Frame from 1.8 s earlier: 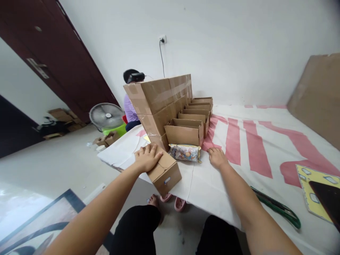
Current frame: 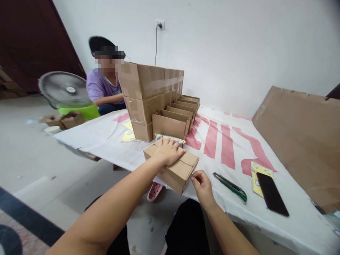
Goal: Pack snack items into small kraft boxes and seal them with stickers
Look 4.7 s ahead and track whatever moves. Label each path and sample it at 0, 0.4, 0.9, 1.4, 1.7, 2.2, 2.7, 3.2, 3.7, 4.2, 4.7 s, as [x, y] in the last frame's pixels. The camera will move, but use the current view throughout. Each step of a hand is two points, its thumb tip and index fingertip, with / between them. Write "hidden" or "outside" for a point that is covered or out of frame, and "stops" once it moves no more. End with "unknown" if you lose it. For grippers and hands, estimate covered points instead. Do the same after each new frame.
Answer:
small blue-edged sticker: hidden hidden hidden [197, 177] [193, 152] [183, 150] [182, 150] [181, 150] [183, 151] stops
left hand: [185, 150]/[180, 145] [185, 150]/[179, 146] [185, 150]/[180, 146] [185, 150]/[180, 144] [184, 152]/[186, 149] [181, 151]/[180, 152] [183, 149]/[177, 153] stops
right hand: [192, 177]/[193, 177] [193, 176]/[193, 177] [193, 176]/[193, 177] [200, 177]/[202, 178] [196, 153]/[198, 150] [185, 151]/[184, 148] [187, 150]/[185, 149] [183, 151]/[182, 154] [217, 158]/[215, 159] [263, 186]/[261, 188] [260, 194]/[254, 190]

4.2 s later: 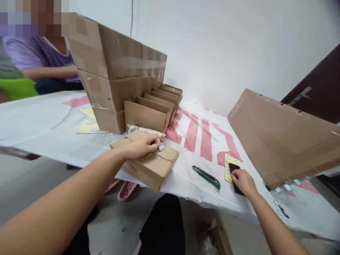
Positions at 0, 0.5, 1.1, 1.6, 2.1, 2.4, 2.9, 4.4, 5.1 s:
small blue-edged sticker: [162, 147] [162, 148] [161, 147] [192, 143] [227, 163] hidden hidden hidden hidden
left hand: [162, 146]/[155, 149] [162, 147]/[156, 149] [162, 146]/[157, 149] [162, 145]/[162, 145] [164, 146]/[162, 147] stops
right hand: [233, 175]/[232, 176] [231, 182]/[226, 179] [182, 151]/[180, 146] [193, 143]/[194, 144] [229, 166]/[226, 165] [230, 166]/[226, 165] [230, 165]/[229, 164] [229, 160]/[230, 156] [239, 168]/[234, 162]

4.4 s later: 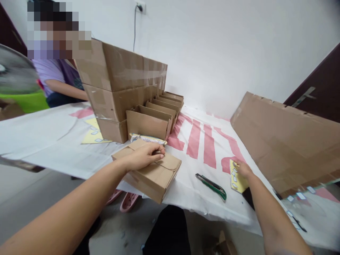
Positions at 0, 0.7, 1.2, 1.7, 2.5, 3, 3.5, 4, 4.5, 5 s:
right hand: [235, 166]/[236, 162] [246, 175]/[240, 168] [241, 171]/[237, 164] [234, 167]/[234, 165] [235, 172]/[231, 167] [246, 176]/[243, 175] [239, 173]/[237, 172] [238, 173]/[236, 171] [242, 181]/[238, 181] [244, 179]/[241, 178]

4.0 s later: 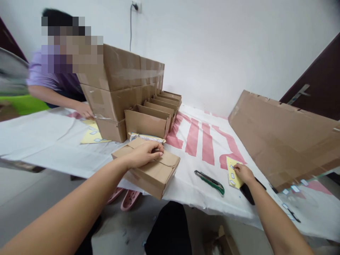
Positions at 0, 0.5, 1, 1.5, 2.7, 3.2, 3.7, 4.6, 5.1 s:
yellow sticker sheet: [235, 173] [234, 173] [234, 173] [235, 173] [235, 173] [234, 173] [233, 173] [240, 179] [240, 179]
left hand: [164, 153]/[162, 154] [164, 153]/[162, 154] [164, 153]/[162, 154] [163, 153]/[162, 154] [163, 153]/[162, 154] [163, 155]/[162, 155] [165, 155]/[165, 149] [138, 144]/[137, 142] [125, 172]/[130, 147]
right hand: [236, 169]/[233, 167] [239, 177]/[236, 176] [241, 174]/[238, 174] [240, 173]/[237, 172] [239, 173]/[238, 173] [237, 172]/[235, 173] [229, 165]/[228, 166] [177, 169]/[175, 168] [170, 175]/[171, 160]

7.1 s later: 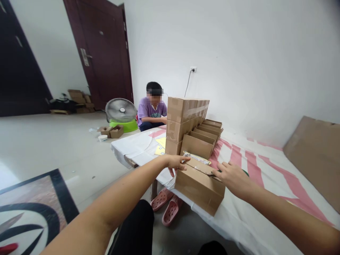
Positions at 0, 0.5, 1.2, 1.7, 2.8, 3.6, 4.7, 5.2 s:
small kraft box: [200, 185] [200, 185] [206, 190] [206, 190] [214, 187] [212, 186] [224, 190] [223, 195]
green utility knife: [228, 174] [248, 208] hidden hidden [310, 239] stops
green drink carton: hidden hidden hidden hidden hidden hidden [219, 200] [210, 199]
left hand: [187, 171]/[189, 158] [184, 169]/[184, 163] [194, 169]/[190, 170] [195, 171]/[191, 171] [204, 176]/[199, 174] [205, 182]/[206, 182] [200, 204]/[198, 203] [202, 213]/[200, 212]
right hand: [224, 175]/[217, 175] [253, 211]/[241, 200] [208, 172]/[206, 171] [204, 171]/[203, 174] [259, 248]/[255, 237] [228, 211]/[222, 191] [238, 184]/[230, 182] [223, 205]/[218, 201]

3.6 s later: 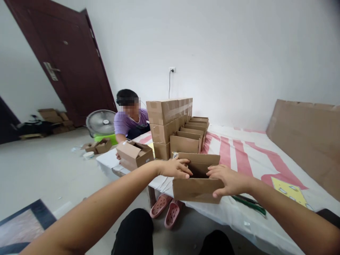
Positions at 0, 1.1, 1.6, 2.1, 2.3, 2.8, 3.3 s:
small kraft box: [197, 179] [208, 181] [207, 185] [203, 182] [197, 176] [183, 169] [181, 163]
green drink carton: hidden [204, 190] [201, 192] [200, 184] [199, 172] [228, 173] [215, 182]
left hand: [189, 177]/[192, 176] [187, 199]/[185, 198] [189, 207]/[188, 206] [180, 194]/[183, 191] [174, 180]/[177, 181] [182, 185]/[191, 170] [177, 177]/[188, 169]
right hand: [213, 198]/[208, 182] [220, 172]/[214, 172] [214, 194]/[208, 192] [207, 190]/[203, 182] [207, 178]/[202, 168] [235, 174]/[231, 174] [222, 186]/[220, 183]

